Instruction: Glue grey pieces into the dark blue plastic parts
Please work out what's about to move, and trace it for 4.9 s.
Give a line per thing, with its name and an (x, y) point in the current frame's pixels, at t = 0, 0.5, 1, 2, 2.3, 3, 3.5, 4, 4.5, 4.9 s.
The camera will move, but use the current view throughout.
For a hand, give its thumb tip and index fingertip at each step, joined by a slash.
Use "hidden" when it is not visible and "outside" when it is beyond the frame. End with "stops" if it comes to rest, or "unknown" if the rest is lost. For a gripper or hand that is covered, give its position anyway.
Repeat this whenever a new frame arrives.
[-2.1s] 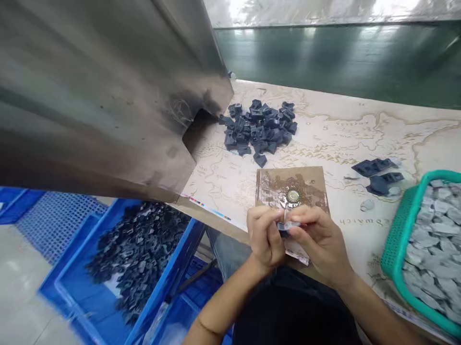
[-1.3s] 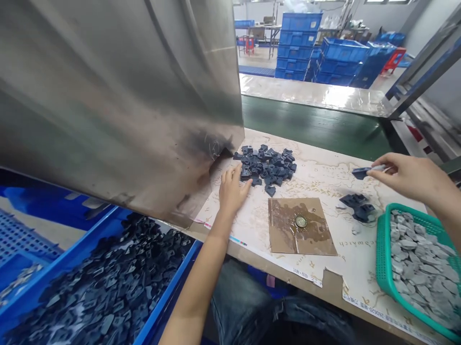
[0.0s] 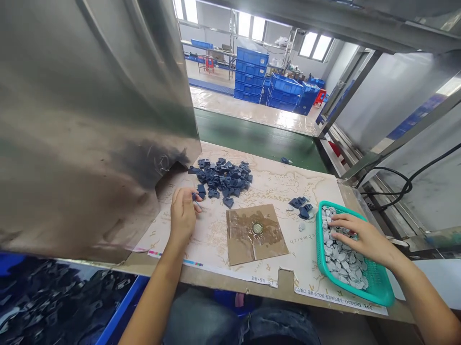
dark blue plastic part: (196, 197) (226, 233) (228, 233) (227, 230) (222, 229) (239, 230) (244, 232) (242, 231) (243, 235) (267, 218)
small grey piece: hidden (328, 229) (271, 229) (257, 224) (256, 221) (260, 220) (258, 223) (252, 225) (251, 232) (278, 218)
left hand: (187, 187)/(196, 194) (221, 224)/(230, 230) (238, 232)/(234, 227) (224, 229)/(234, 220) (232, 234)/(228, 228) (238, 237)/(245, 225) (245, 238)/(248, 231) (246, 238)/(249, 231) (248, 242)/(251, 238) (235, 232)/(239, 225)
right hand: (331, 233)/(324, 229) (326, 233)/(326, 226) (274, 234)/(271, 226) (262, 227)/(257, 225) (259, 226)/(258, 225) (261, 223)/(260, 222) (260, 233)/(256, 226) (257, 234)/(250, 231) (257, 241)/(248, 241) (278, 222)/(277, 219)

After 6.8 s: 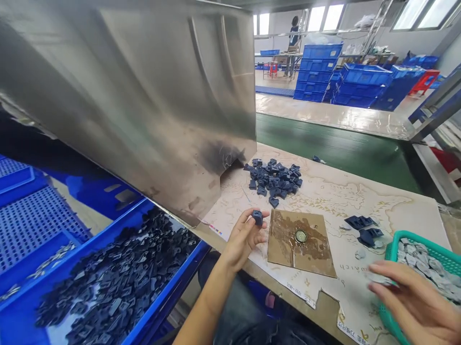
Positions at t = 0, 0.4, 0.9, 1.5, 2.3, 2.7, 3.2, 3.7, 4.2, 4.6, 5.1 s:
dark blue plastic part: (257, 218) (255, 226) (258, 229) (257, 229) (257, 229) (275, 238) (290, 246) (290, 249) (292, 247) (354, 221) (356, 168)
small grey piece: (380, 279) (315, 256) (315, 244) (306, 234) (304, 235) (315, 233) (321, 243) (318, 243) (311, 242) (369, 225) (358, 194)
dark blue plastic part: hidden hidden hidden hidden hidden hidden hidden hidden hidden (261, 191) (274, 204)
left hand: (258, 217)/(259, 211) (255, 223)/(258, 218) (256, 226)/(260, 221) (256, 227)/(260, 221) (259, 227)/(258, 224) (281, 241)/(276, 235) (298, 246)/(289, 239) (297, 252)/(290, 243) (299, 255)/(294, 245) (267, 198)/(266, 189) (275, 208)/(282, 200)
right hand: (362, 281)/(354, 268) (308, 260)/(305, 246) (318, 244)/(314, 244) (309, 238)/(302, 233) (305, 238)/(299, 237) (310, 241)/(306, 234) (311, 253)/(308, 248) (307, 256)/(305, 250) (302, 253)/(300, 252) (366, 231)/(363, 230) (362, 167)/(366, 167)

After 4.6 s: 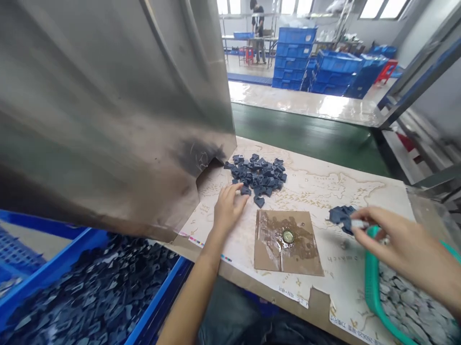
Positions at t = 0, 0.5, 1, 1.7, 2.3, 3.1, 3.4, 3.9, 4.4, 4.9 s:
dark blue plastic part: (346, 224) (338, 156) (251, 141) stops
small grey piece: (359, 224) (297, 180) (252, 148) stops
dark blue plastic part: (244, 191) (259, 202) (243, 208) (243, 234) (242, 233) (243, 230) (239, 228) (247, 232) (252, 238) (255, 239)
small grey piece: hidden hidden hidden (340, 260) (327, 261) (310, 256) (299, 252) (302, 251) (301, 245) (290, 235)
left hand: (251, 198)/(249, 188) (260, 207)/(267, 198) (253, 208)/(251, 199) (253, 234)/(241, 226) (254, 235)/(241, 225) (242, 233)/(243, 226) (236, 229)/(238, 220) (250, 237)/(243, 224) (262, 241)/(254, 227) (265, 243)/(262, 231)
right hand: (352, 224)/(350, 222) (343, 155)/(347, 154) (393, 259)/(383, 249) (351, 265)/(336, 251) (334, 244)/(306, 245) (309, 252)/(299, 241) (296, 258)/(291, 239) (304, 250)/(294, 243) (299, 243)/(298, 238) (289, 236)/(287, 237)

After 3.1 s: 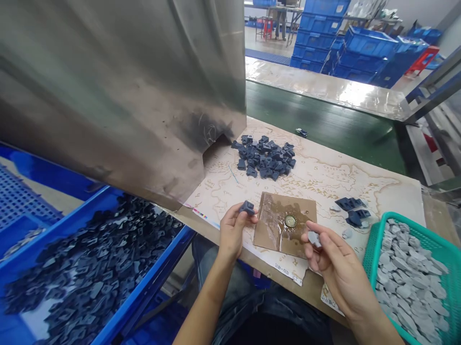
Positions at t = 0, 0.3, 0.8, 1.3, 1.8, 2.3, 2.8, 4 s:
dark blue plastic part: (247, 208) (244, 206) (251, 210) (254, 216) (256, 216) (260, 217) (298, 244) (302, 246)
small grey piece: (314, 239) (304, 233) (306, 233) (301, 228) (290, 218) (297, 216) (316, 246) (312, 243)
left hand: (246, 210)/(247, 205) (241, 206)/(243, 199) (254, 215)/(247, 203) (265, 221)/(259, 207) (268, 223)/(265, 212) (266, 226)/(262, 213) (296, 248)/(295, 246) (298, 249)/(299, 252)
right hand: (315, 234)/(304, 224) (300, 238)/(296, 221) (309, 232)/(298, 226) (303, 227)/(301, 223) (293, 221)/(289, 222) (297, 218)/(297, 220) (318, 248)/(313, 251) (315, 241)/(310, 249)

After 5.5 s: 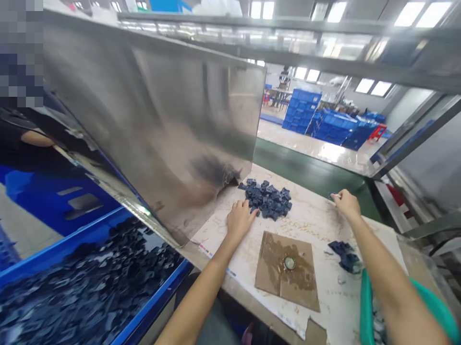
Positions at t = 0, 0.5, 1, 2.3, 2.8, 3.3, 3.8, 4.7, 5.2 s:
dark blue plastic part: (334, 196) (259, 161) stops
small grey piece: (339, 196) (299, 189) stops
dark blue plastic part: hidden (253, 214) (255, 214) (263, 272) (258, 266) (268, 270) (279, 275) (309, 281) (329, 197)
small grey piece: hidden hidden (411, 304) (294, 256) (292, 255) (303, 257) (306, 270) (332, 270) (333, 197)
left hand: (253, 210)/(249, 204) (250, 214)/(255, 207) (256, 217)/(252, 210) (274, 272)/(268, 266) (266, 264)/(260, 260) (277, 267)/(268, 262) (288, 269)/(280, 269) (291, 259)/(291, 243) (264, 218)/(266, 211)
right hand: (329, 193)/(332, 201) (368, 219)/(367, 221) (396, 303)/(395, 304) (291, 260)/(286, 260) (292, 260)/(286, 260) (298, 263)/(290, 260) (300, 278)/(290, 273) (326, 292)/(319, 283) (328, 195)/(329, 194)

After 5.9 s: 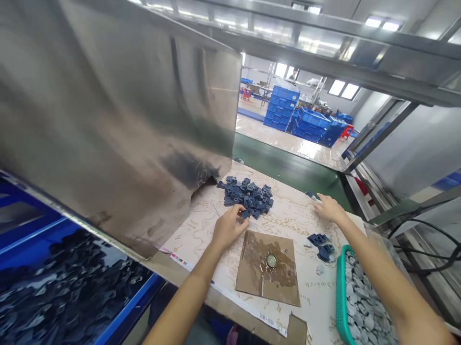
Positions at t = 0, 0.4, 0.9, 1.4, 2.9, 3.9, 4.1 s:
dark blue plastic part: (244, 214) (232, 202) (232, 204) (231, 203) (236, 246) (246, 258) (247, 258)
small grey piece: hidden hidden hidden hidden (264, 290) (272, 256) (273, 257)
left hand: (245, 219)/(245, 212) (235, 206)/(233, 201) (235, 207)/(232, 203) (233, 207)/(229, 202) (239, 250)/(239, 239) (252, 262)/(249, 253) (253, 263)/(252, 253)
right hand: (315, 205)/(316, 198) (318, 194)/(316, 192) (322, 202)/(317, 198) unknown

